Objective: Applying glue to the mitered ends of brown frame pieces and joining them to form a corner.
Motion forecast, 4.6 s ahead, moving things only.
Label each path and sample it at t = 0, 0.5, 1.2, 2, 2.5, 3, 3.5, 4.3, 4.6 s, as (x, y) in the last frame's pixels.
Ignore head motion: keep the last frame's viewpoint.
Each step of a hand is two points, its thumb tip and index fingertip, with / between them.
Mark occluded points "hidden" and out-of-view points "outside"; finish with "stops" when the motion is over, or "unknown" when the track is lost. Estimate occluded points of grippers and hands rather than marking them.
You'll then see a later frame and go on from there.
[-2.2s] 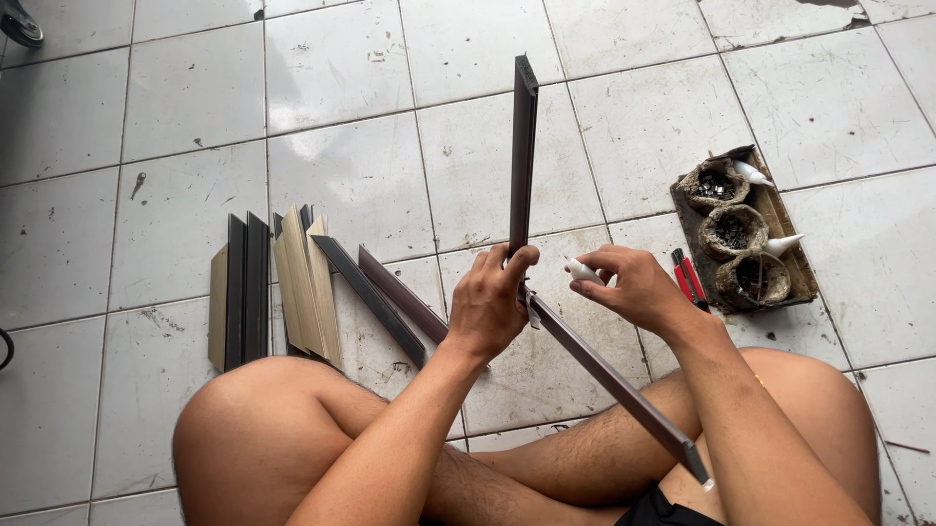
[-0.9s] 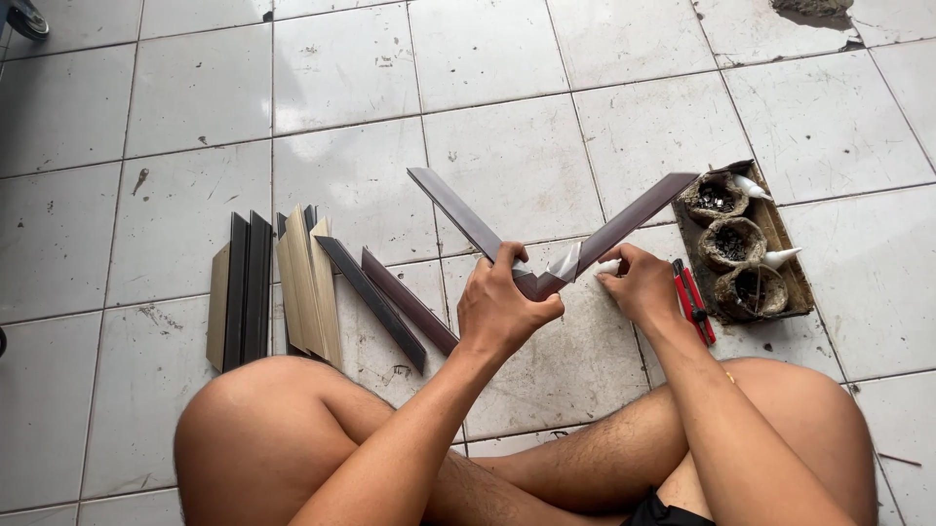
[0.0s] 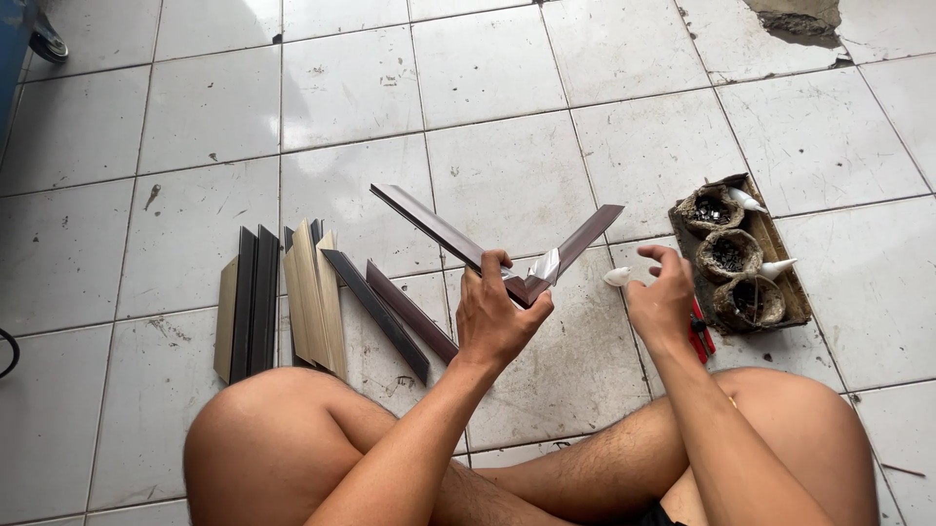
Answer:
L-shaped brown frame corner: (526, 294) (534, 299) (536, 305) (536, 301) (536, 296) (557, 279) (531, 308) (523, 299) (522, 298)
small white glue bottle: (617, 276) (617, 276) (617, 276) (617, 276) (617, 276) (617, 276) (617, 276) (560, 311) (561, 308)
left hand: (552, 296)/(510, 266) (552, 304)/(518, 269) (550, 300)/(524, 271) (554, 302)/(521, 267) (567, 302)/(527, 263) (586, 289)/(555, 258) (466, 266)/(472, 274) (449, 267)/(453, 275) (448, 267)/(454, 275)
right hand: (639, 290)/(643, 253) (576, 261)/(583, 287) (530, 282)/(585, 241) (597, 257)/(619, 248) (590, 251)/(566, 245) (531, 288)/(542, 253) (662, 254)/(664, 250) (552, 323)/(550, 324) (550, 319)/(551, 322)

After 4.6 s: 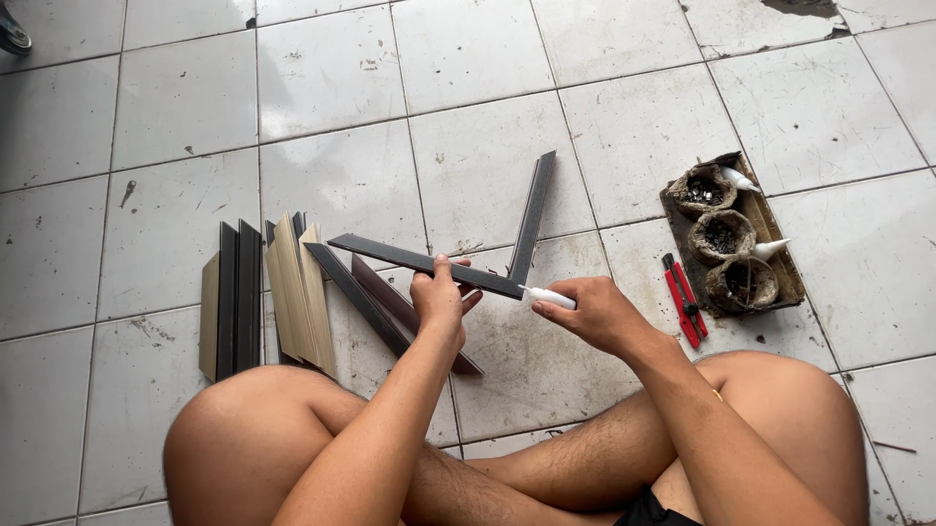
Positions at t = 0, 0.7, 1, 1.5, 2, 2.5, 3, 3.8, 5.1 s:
L-shaped brown frame corner: (513, 288) (514, 287) (513, 287) (519, 276) (525, 271) (563, 256) (553, 291) (541, 289) (535, 271)
small white glue bottle: (550, 298) (548, 298) (547, 298) (640, 252) stops
left hand: (437, 259)/(443, 266) (438, 259)/(444, 265) (437, 259)/(443, 266) (443, 242)/(449, 247) (454, 233)/(456, 233) (551, 254)/(532, 217) (495, 240)/(506, 241) (483, 252)/(490, 258) (467, 259)/(454, 256)
right hand: (540, 309)/(541, 312) (539, 309)/(539, 311) (536, 310)/(537, 312) (630, 265)/(631, 245) (595, 263)/(603, 253) (566, 261)/(566, 241) (593, 260)/(561, 243) (575, 262)/(542, 253) (564, 267)/(562, 263)

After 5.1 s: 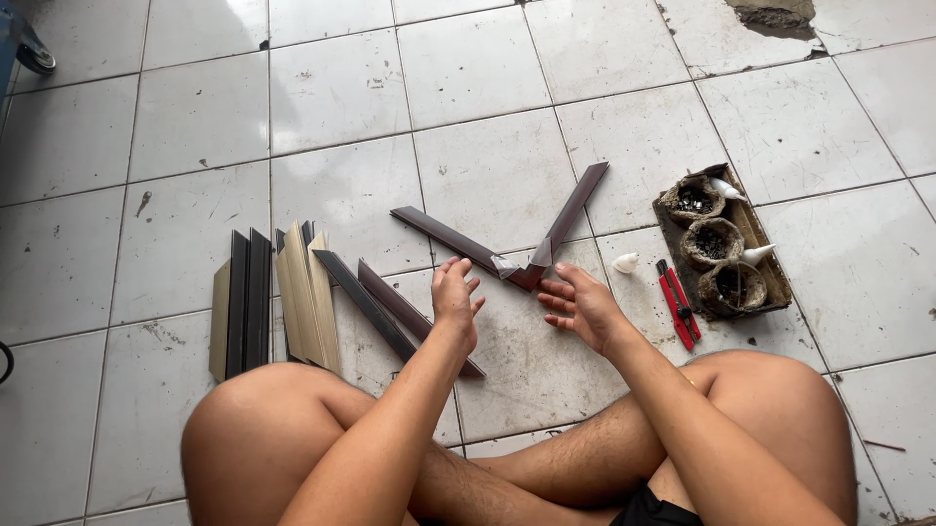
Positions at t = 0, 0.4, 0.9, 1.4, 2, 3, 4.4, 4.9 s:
brown mitered frame piece: (417, 321) (421, 321) (468, 268) (543, 278) (552, 277) (530, 278) (611, 229) (587, 225)
left hand: (467, 260)/(454, 259) (466, 261)/(459, 256) (455, 257)/(418, 268) (525, 302)/(526, 306) (529, 298)/(528, 299) (519, 291)/(519, 288) (526, 276)/(521, 257) (521, 275)/(518, 267)
right hand: (558, 267)/(557, 265) (469, 375)/(486, 349) (526, 292)/(524, 299) (593, 256)/(585, 248) (603, 256)/(622, 250) (566, 266)/(575, 248) (573, 272)/(562, 271) (576, 274)/(577, 276)

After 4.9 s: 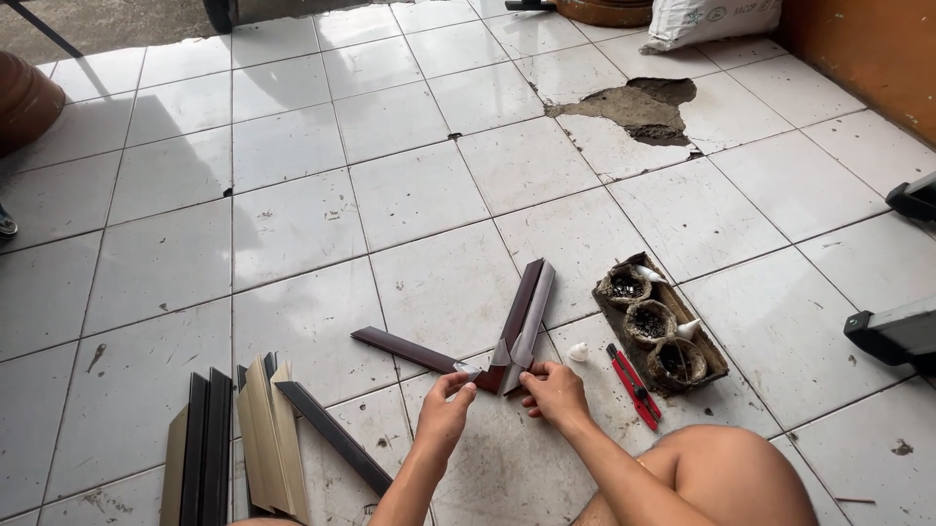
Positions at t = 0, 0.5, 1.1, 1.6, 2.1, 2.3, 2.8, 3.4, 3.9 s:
brown mitered frame piece: (529, 327) (523, 325) (501, 352) (438, 368) (428, 367) (424, 365) (418, 397) (420, 397) (419, 413)
left hand: (470, 389)/(467, 380) (464, 383)/(459, 374) (452, 395)/(456, 382) (390, 373)/(356, 381) (448, 397)/(419, 370) (442, 422)/(442, 367) (436, 404)/(444, 388) (385, 369)/(347, 396) (406, 369)/(378, 373)
right hand: (524, 379)/(526, 379) (519, 377)/(526, 368) (545, 337)/(533, 341) (506, 381)/(499, 388) (503, 397)/(500, 404) (519, 394)/(509, 392) (524, 390)/(518, 382) (473, 415)/(469, 422) (491, 439)/(515, 464)

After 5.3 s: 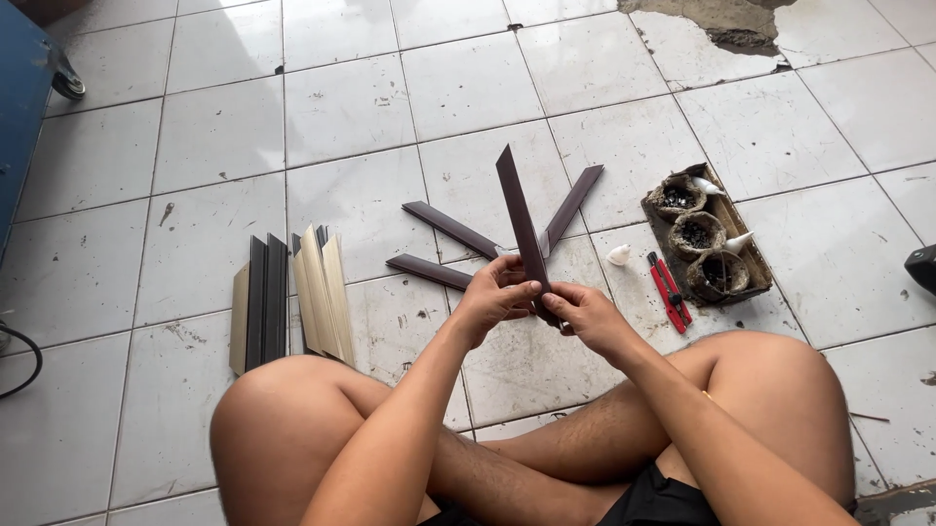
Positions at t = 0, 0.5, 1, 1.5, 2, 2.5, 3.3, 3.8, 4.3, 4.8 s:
brown mitered frame piece: (461, 282) (461, 282) (461, 282) (461, 282) (461, 279) (451, 279) (450, 304) stops
brown mitered frame piece with black back: (525, 234) (497, 229) (512, 238) (508, 238) (571, 239) (568, 226) (535, 234) (529, 248) stops
left hand: (540, 287)/(529, 262) (517, 271)/(505, 248) (525, 282)/(517, 259) (518, 276)/(511, 255) (513, 305)/(519, 258) (489, 303)/(494, 260) (503, 321)/(504, 302) (516, 322)/(512, 304) stops
right hand: (546, 297)/(536, 291) (548, 301)/(548, 275) (538, 288)/(545, 271) (536, 307)/(532, 304) (554, 287)/(553, 293) (564, 272)/(568, 272) (547, 282)/(551, 275) (541, 300)/(545, 302) (539, 303)/(547, 325) (538, 303)/(547, 324)

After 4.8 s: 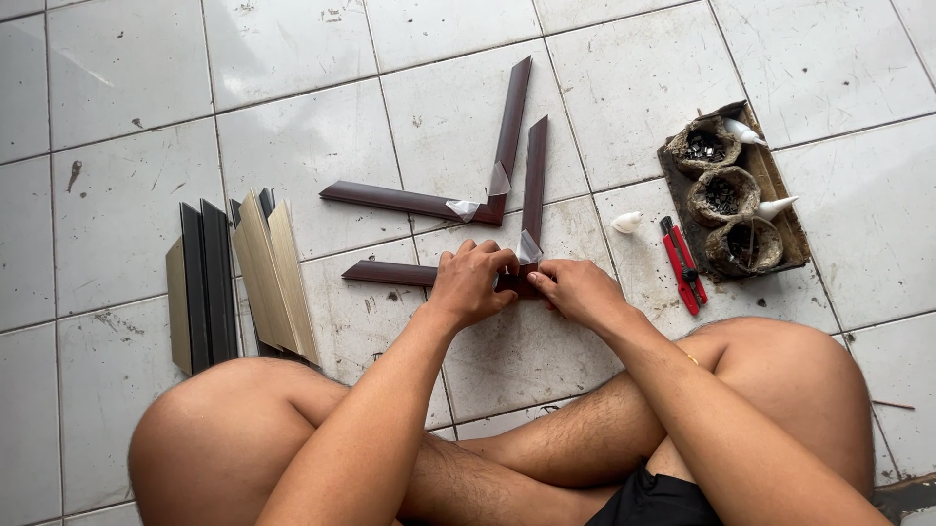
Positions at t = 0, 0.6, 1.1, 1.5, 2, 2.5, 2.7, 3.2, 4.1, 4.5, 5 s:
left hand: (510, 296)/(509, 277) (510, 296)/(510, 276) (513, 294)/(508, 278) (517, 297)/(511, 279) (518, 297)/(510, 281) (519, 300)/(517, 268) (519, 301)/(529, 262) (516, 300)/(534, 274) (517, 299)/(531, 273) stops

